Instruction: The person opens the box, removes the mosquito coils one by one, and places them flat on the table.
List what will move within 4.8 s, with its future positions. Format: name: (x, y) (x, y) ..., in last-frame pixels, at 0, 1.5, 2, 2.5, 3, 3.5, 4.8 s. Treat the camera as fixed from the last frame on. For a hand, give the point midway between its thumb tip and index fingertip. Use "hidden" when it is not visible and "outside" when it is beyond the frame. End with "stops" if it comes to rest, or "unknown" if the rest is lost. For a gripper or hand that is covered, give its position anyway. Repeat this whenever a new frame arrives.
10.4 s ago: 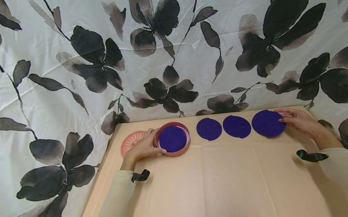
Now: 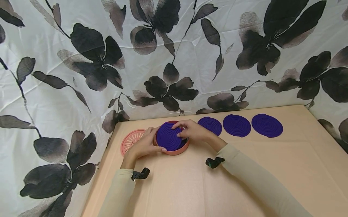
purple spiral mosquito coil: (170, 136) (193, 134) (200, 138) (205, 144) (209, 149) (211, 150) (210, 160)
right hand: (174, 133) (199, 129) (205, 132) (211, 138) (215, 143) (218, 146) (219, 151)

